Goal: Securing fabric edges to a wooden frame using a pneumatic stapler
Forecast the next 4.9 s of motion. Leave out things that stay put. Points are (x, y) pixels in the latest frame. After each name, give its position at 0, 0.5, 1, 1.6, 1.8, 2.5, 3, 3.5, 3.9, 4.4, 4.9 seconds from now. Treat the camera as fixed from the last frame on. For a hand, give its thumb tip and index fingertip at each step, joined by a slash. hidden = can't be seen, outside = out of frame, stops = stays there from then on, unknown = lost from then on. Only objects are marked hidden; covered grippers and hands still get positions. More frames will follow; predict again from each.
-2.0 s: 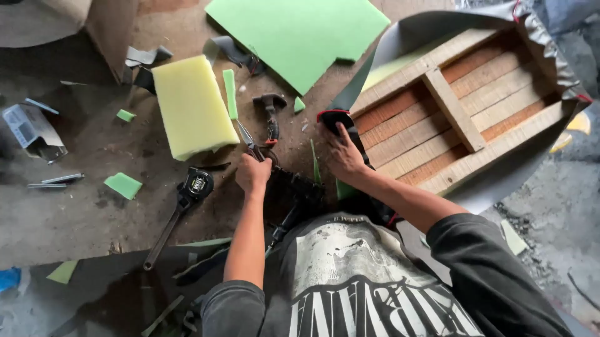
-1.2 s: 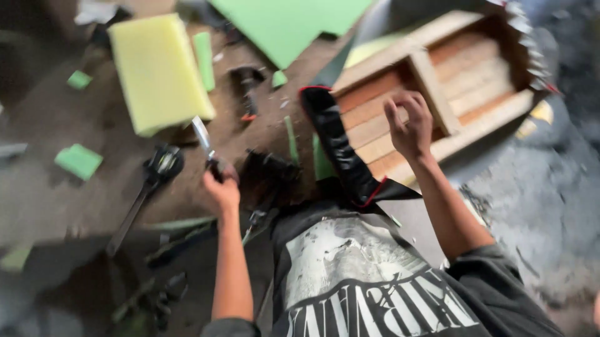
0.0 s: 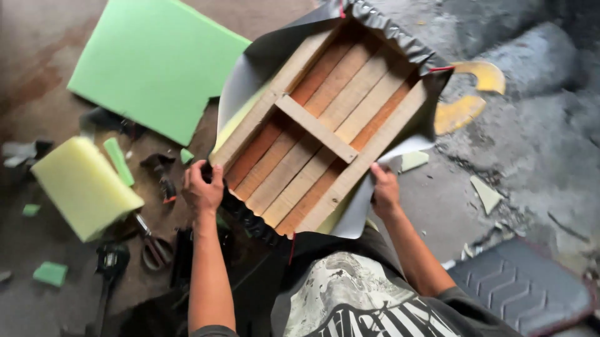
wooden seat frame with black vinyl cover: (317, 129) (317, 102) (307, 112) (302, 115) (302, 117) (299, 120) (303, 115) (294, 135) (303, 115) (314, 73) (299, 117)
left hand: (217, 166)/(204, 162) (312, 233)/(308, 240) (268, 185)/(273, 203) (294, 203)/(299, 214) (295, 204)/(304, 220) (296, 170)/(301, 187) (289, 153)/(294, 170) (258, 158)/(264, 147) (275, 106)/(284, 97) (309, 41)/(299, 39) (279, 129)/(275, 127)
right hand: (371, 162)/(369, 165) (366, 90)/(380, 82) (362, 73)/(378, 74) (285, 140)/(292, 118) (288, 142)/(293, 124) (293, 153)/(288, 139) (298, 182)/(311, 170) (294, 167)/(315, 165) (317, 113)/(322, 113) (320, 45)/(346, 69) (303, 137)/(310, 146)

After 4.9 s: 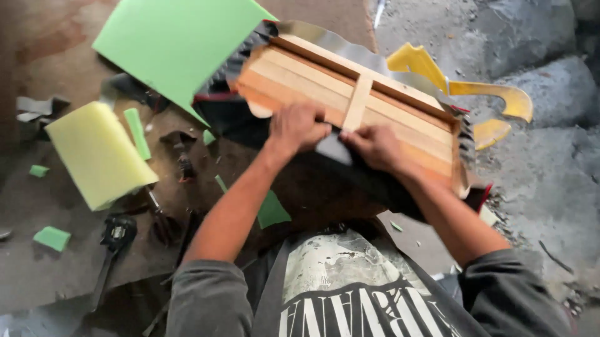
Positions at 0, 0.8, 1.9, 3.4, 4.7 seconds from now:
wooden seat frame with black vinyl cover: (352, 117) (340, 141) (338, 142) (305, 119) (324, 141)
black pneumatic stapler: (190, 234) (213, 233) (316, 235) (187, 216) (199, 210)
left hand: (328, 127)/(322, 124) (227, 248)/(203, 234) (320, 258)/(317, 251) (207, 198)/(200, 199) (272, 210)/(278, 231)
right hand: (346, 137)/(350, 147) (316, 187)/(336, 193) (314, 189)/(332, 192) (309, 124)/(298, 117) (290, 169)/(295, 158)

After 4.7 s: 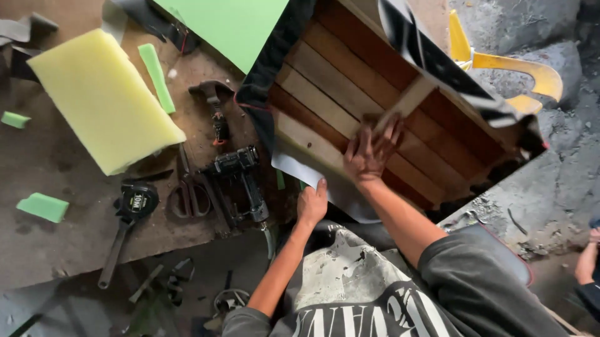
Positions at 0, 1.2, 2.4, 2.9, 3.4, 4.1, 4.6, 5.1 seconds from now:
wooden seat frame with black vinyl cover: (394, 108) (359, 120) (425, 148) (437, 155) (455, 166) (445, 103) (414, 144) (407, 154)
black pneumatic stapler: (236, 176) (236, 176) (236, 176) (236, 176) (236, 176) (244, 187) (239, 188) (339, 245)
left hand: (321, 180)/(322, 201) (322, 160)/(312, 157) unknown
right hand: (354, 136)/(363, 124) (332, 175)/(334, 176) (406, 131)/(397, 110) unknown

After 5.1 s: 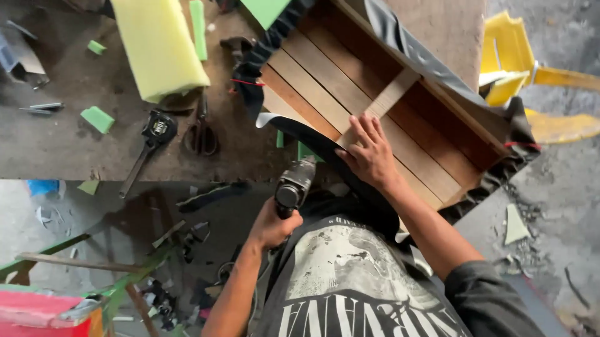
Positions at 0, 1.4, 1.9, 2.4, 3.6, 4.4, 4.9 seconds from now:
wooden seat frame with black vinyl cover: (380, 108) (382, 104) (372, 107) (376, 147) (361, 149) (374, 162) (369, 134)
black pneumatic stapler: (294, 185) (275, 187) (244, 146) (239, 143) stops
left hand: (298, 215)/(294, 221) (285, 208)/(267, 191) (272, 157)/(248, 138) (240, 91)/(213, 50) (251, 35)/(254, 44) (287, 71)/(282, 67) (285, 30)/(277, 36)
right hand: (335, 150)/(352, 150) (323, 162)/(334, 132) (343, 149)/(348, 118) (380, 151)/(384, 131) (293, 88)/(324, 67) (313, 112)/(346, 105) (331, 68)/(362, 84)

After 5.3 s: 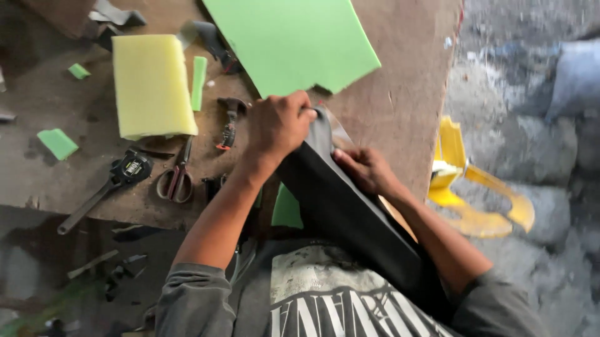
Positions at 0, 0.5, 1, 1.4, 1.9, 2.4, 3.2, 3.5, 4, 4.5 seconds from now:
wooden seat frame with black vinyl cover: (361, 211) (344, 209) (325, 201) (319, 203) (326, 209) (337, 215) (341, 188) (330, 197) (330, 211) (344, 231)
black pneumatic stapler: (216, 192) (216, 192) (216, 192) (216, 192) (216, 192) (216, 192) (216, 192) (216, 192) (219, 208) (192, 279)
left hand: (313, 113)/(305, 112) (274, 130)/(279, 120) (267, 144)/(264, 148) (263, 142)/(270, 138) (276, 153)/(271, 155) (284, 139)/(277, 146) (265, 114)/(266, 116) (215, 135)/(220, 138) (233, 223)/(210, 207) (195, 307)/(199, 305)
right hand: (337, 155)/(348, 175) (302, 128)/(297, 115) (287, 155)/(288, 130) (285, 153)/(281, 146) (282, 158)/(289, 156) (287, 152)/(305, 145) (283, 138)/(293, 152) (271, 144)/(282, 155) (252, 162)/(264, 169) (230, 214)/(246, 214)

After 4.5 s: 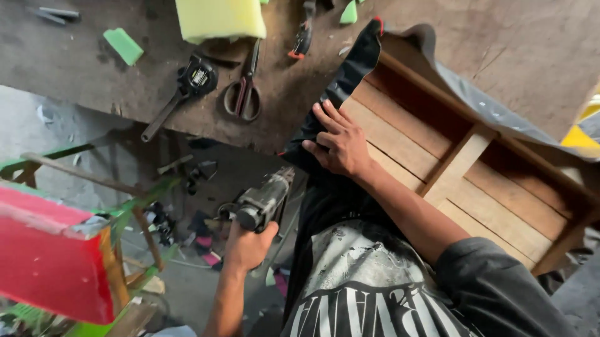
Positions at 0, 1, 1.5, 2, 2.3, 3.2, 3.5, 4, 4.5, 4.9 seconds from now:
wooden seat frame with black vinyl cover: (445, 178) (446, 174) (455, 168) (454, 167) (455, 175) (535, 135) (571, 95) (567, 78) (523, 97) (482, 114)
black pneumatic stapler: (262, 201) (264, 171) (253, 112) (263, 112) (261, 110) (261, 110) (261, 110) (261, 110) (267, 112) (264, 115)
left hand: (266, 229)/(270, 227) (266, 196)/(262, 206) (268, 134)/(243, 118) (283, 121)/(271, 102) (350, 155)/(352, 128) (476, 18)/(447, 18) outside outside (298, 113)/(265, 106) (285, 134)/(258, 118)
right hand: (304, 143)/(321, 144) (301, 138)/(313, 140) (345, 178)/(371, 151) (368, 187)/(393, 178) (372, 181)/(382, 178) (473, 48)/(506, 76) outside/(568, 15) outside/(545, 17) (484, 17)/(499, 60) (428, 78)/(446, 110)

